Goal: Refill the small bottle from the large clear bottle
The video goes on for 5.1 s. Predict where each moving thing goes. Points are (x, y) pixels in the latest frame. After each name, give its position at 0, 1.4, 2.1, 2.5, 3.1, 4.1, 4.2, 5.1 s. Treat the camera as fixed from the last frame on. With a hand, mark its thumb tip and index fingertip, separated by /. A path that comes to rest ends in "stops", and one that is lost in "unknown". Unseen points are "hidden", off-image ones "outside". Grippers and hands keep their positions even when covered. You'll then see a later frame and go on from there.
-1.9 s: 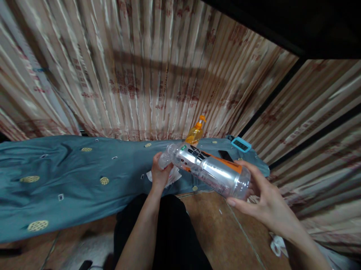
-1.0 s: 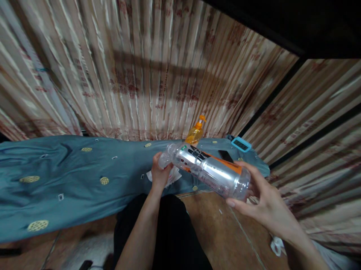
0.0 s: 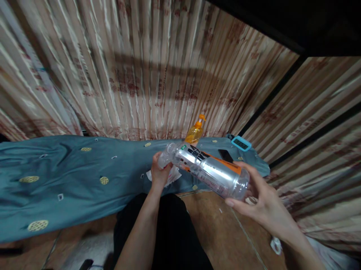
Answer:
large clear bottle with silver and orange label: (209, 172) (210, 173) (211, 177) (212, 178) (211, 179) (211, 181) (211, 182) (207, 181)
right hand: (225, 194)/(233, 165) (224, 196)/(234, 167) (225, 200)/(236, 175) (226, 200)/(238, 178) (224, 202)/(237, 178) (222, 207)/(241, 181) (222, 207)/(241, 181) (219, 207)/(239, 178)

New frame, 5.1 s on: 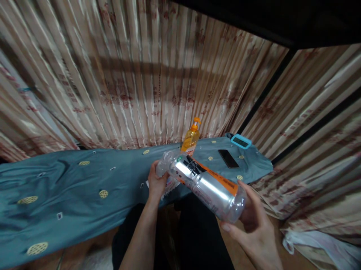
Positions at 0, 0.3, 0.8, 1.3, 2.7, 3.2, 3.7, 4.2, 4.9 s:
right hand: (219, 215)/(238, 182) (221, 215)/(239, 184) (222, 217)/(239, 184) (222, 217)/(241, 183) (223, 216)/(241, 181) (223, 216)/(242, 180) (224, 215)/(241, 179) stops

